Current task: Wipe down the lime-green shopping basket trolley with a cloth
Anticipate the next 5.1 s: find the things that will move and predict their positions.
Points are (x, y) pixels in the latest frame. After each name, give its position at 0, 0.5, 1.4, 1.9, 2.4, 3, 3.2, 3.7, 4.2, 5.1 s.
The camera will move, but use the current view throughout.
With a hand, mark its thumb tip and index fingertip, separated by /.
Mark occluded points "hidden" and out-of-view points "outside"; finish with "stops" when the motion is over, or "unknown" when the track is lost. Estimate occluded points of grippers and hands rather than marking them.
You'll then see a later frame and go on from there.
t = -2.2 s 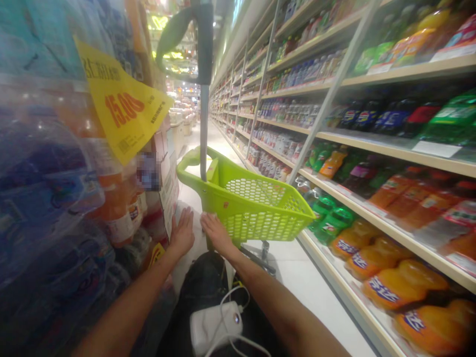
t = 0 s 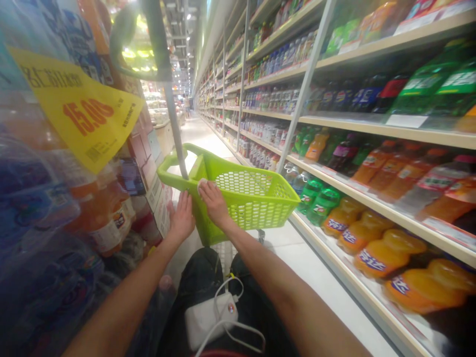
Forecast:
lime-green shopping basket trolley: (226, 193) (226, 192) (224, 191) (223, 187) (222, 187) stops
small white cloth: (202, 184) (211, 204) (236, 191) (248, 200) (257, 210) (267, 206) (275, 200) (281, 208) (286, 207) (271, 199)
left hand: (191, 217)/(190, 196) (200, 220)/(201, 199) (221, 211)/(225, 193) (233, 213)/(239, 197) (242, 218)/(248, 202) (254, 217)/(261, 202) (257, 216)/(264, 200) (268, 217)/(275, 203) (270, 217)/(278, 203) (251, 217)/(259, 201)
right hand: (205, 200)/(196, 191) (215, 218)/(206, 210) (239, 204)/(230, 195) (251, 212)/(243, 203) (260, 220)/(252, 211) (269, 218)/(261, 209) (277, 214)/(269, 204) (283, 218)/(276, 208) (288, 220)/(282, 209) (274, 214)/(266, 203)

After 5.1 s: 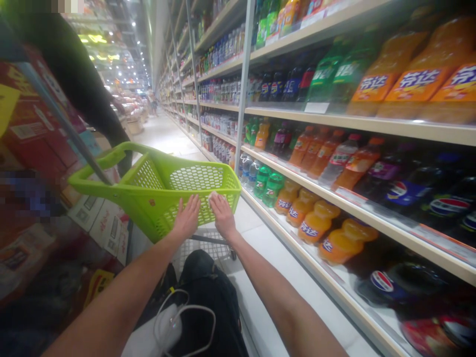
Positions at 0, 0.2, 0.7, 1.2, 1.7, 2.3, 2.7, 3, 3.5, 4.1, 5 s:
lime-green shopping basket trolley: (162, 191) (162, 190) (162, 191) (163, 193) (164, 193) (163, 196) (163, 199) (163, 199) (165, 204) (161, 210) (141, 207)
small white cloth: (213, 196) (208, 194) (194, 194) (185, 200) (177, 209) (157, 208) (146, 206) (125, 195) (139, 192) (155, 192) (146, 191)
left hand: (194, 218)/(202, 200) (191, 218)/(198, 200) (176, 216)/(183, 197) (167, 220)/(175, 200) (157, 223)/(164, 205) (137, 226)/(145, 206) (126, 228)/(134, 208) (114, 228)/(120, 205) (100, 203)/(97, 186) (96, 206)/(106, 205) (141, 216)/(140, 194)
right hand: (217, 211)/(208, 201) (211, 206)/(202, 196) (200, 207)/(190, 198) (191, 212)/(181, 204) (183, 220)/(172, 213) (166, 219)/(154, 211) (156, 219)/(141, 213) (135, 213)/(122, 206) (145, 202)/(131, 191) (155, 195)/(148, 187) (153, 199)/(140, 184)

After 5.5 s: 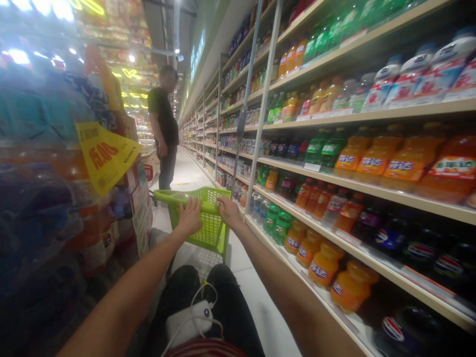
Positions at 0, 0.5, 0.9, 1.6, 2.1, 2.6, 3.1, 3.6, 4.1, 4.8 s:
lime-green shopping basket trolley: (200, 216) (203, 215) (205, 217) (206, 217) (208, 216) (210, 218) stops
small white cloth: (218, 203) (226, 201) (224, 201) (226, 200) (210, 193) (222, 198) (212, 202) (194, 203) (180, 200) (198, 201)
left hand: (200, 221)/(201, 200) (200, 219)/(199, 200) (198, 219)/(199, 199) (201, 221)/(204, 202) (209, 214)/(210, 195) (225, 203)/(221, 197) (210, 205)/(212, 201) (190, 205)/(191, 196) (180, 204)/(182, 200) (195, 206)/(200, 199)
right hand: (221, 205)/(212, 199) (229, 207)/(223, 196) (227, 209)/(221, 199) (225, 204)/(222, 196) (209, 196)/(208, 187) (232, 195)/(228, 188) (226, 207)/(224, 200) (226, 208)/(224, 201) stops

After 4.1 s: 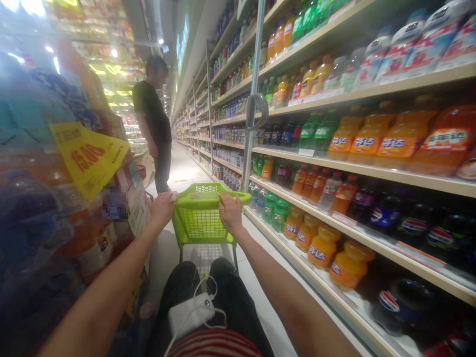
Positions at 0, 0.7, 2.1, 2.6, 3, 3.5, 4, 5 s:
small white cloth: (173, 197) (192, 197) (201, 198) (218, 198) (242, 196) (233, 197) (217, 200) (195, 200)
left hand: (173, 201)/(175, 197) (189, 202)/(193, 194) (195, 215)/(191, 196) (195, 213)/(189, 195) (190, 212)/(184, 195) (185, 210)/(180, 196) (184, 211)/(178, 196) (187, 214)/(184, 198)
right hand: (220, 203)/(217, 195) (223, 204)/(220, 196) (205, 203)/(200, 196) (224, 203)/(218, 192) (244, 199)/(237, 191) (236, 203)/(229, 194) (221, 206)/(214, 195) (202, 210)/(193, 200)

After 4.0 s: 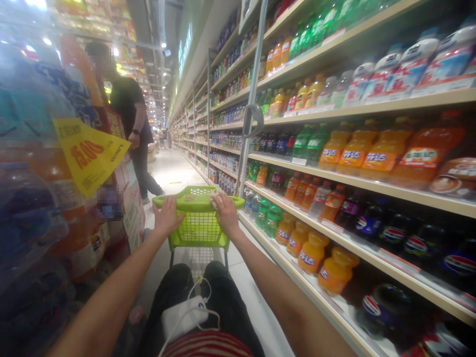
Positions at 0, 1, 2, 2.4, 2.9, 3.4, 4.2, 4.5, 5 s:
small white cloth: (215, 202) (194, 202) (210, 197) (201, 198) (214, 198) (198, 200) (219, 201) (202, 200) (215, 202)
left hand: (182, 212)/(176, 197) (185, 215)/(182, 200) (177, 217)/(173, 200) (177, 218)/(175, 199) (181, 216)/(177, 199) (181, 218)/(177, 200) (180, 217)/(177, 199) (190, 209)/(189, 194) (217, 207)/(215, 197)
right hand: (219, 209)/(212, 197) (200, 212)/(192, 201) (212, 209)/(207, 197) (204, 207)/(201, 196) (217, 207)/(212, 196) (203, 208)/(197, 198) (224, 208)/(218, 197) (204, 209)/(205, 191) (224, 211)/(224, 194)

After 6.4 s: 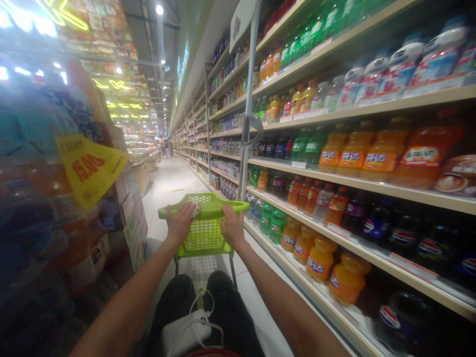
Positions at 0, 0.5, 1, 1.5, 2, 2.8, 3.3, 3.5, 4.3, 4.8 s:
small white cloth: (195, 209) (192, 209) (200, 209) (181, 208) (197, 210) (208, 212) (211, 212) (222, 210) (208, 215) (209, 216)
left hand: (190, 216)/(194, 205) (187, 215)/(191, 205) (197, 215)/(201, 205) (178, 213)/(181, 207) (196, 213)/(199, 207) (205, 215)/(209, 208) (208, 218)/(213, 208) (218, 215)/(221, 206) (208, 219)/(210, 210) (208, 220)/(208, 212)
right hand: (224, 220)/(220, 207) (223, 220)/(220, 206) (229, 220)/(227, 206) (224, 218)/(223, 207) (215, 215)/(214, 204) (216, 216)/(215, 207) (222, 216)/(220, 207) (227, 214)/(225, 206) (233, 215)/(231, 207) (219, 219)/(218, 211)

